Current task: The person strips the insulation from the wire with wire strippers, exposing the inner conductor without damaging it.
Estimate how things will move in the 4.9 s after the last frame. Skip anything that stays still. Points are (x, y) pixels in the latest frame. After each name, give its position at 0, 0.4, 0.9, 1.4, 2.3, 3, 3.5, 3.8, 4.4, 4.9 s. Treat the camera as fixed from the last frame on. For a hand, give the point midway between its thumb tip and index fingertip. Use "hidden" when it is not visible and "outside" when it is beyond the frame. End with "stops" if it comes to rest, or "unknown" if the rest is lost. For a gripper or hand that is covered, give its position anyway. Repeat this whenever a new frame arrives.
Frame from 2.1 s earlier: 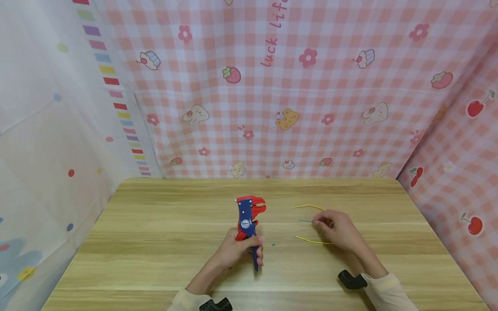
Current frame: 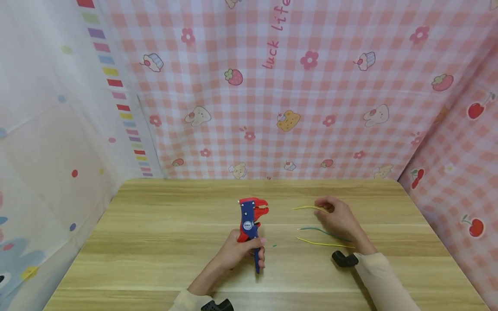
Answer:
yellow wire: (317, 208) (316, 207) (318, 209) (318, 208) (315, 208) (308, 209) (301, 210) (297, 210) stops
left hand: (263, 236) (264, 237) (263, 237) (263, 237) (263, 239) (265, 241) (265, 241) (266, 242) (268, 243) (269, 244)
right hand: (311, 205) (311, 205) (312, 207) (312, 207) (311, 206) (300, 207) (296, 208) (294, 210) stops

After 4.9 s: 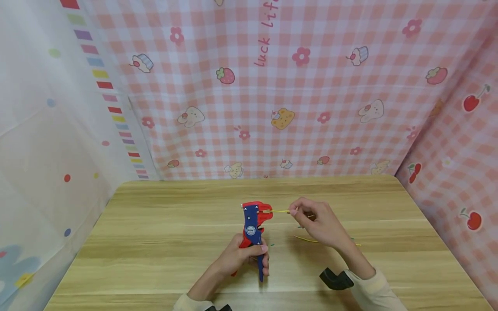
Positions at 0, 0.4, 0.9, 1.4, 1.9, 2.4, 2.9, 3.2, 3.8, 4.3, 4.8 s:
red and blue wire stripper: (251, 231) (252, 232) (251, 231) (249, 232) (249, 229) (249, 230) (247, 228) (246, 227) (243, 225) (238, 221) (233, 219)
yellow wire: (289, 212) (289, 212) (289, 213) (289, 214) (289, 214) (290, 211) (301, 207) (304, 204) (308, 204) stops
left hand: (266, 244) (266, 244) (265, 245) (261, 246) (264, 242) (266, 241) (263, 239) (262, 238) (258, 236) (252, 230) (248, 229)
right hand: (287, 211) (287, 211) (287, 212) (287, 212) (286, 210) (289, 210) (296, 205) (299, 202) (302, 202) stops

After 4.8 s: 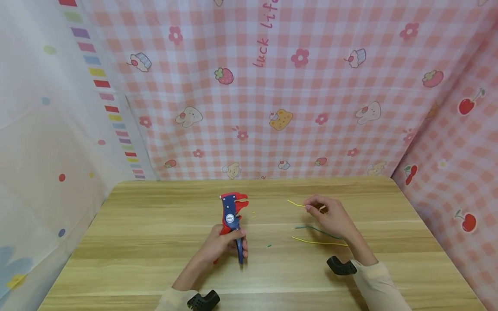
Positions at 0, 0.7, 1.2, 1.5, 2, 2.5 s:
red and blue wire stripper: (230, 219) (224, 216) (219, 216) (216, 214) (213, 215) (214, 220)
yellow wire: (307, 206) (310, 207) (309, 209) (311, 210) (311, 214) (311, 218)
left hand: (245, 229) (238, 225) (231, 224) (228, 223) (222, 220) (217, 226)
right hand: (302, 205) (304, 204) (305, 207) (306, 208) (305, 212) (305, 215)

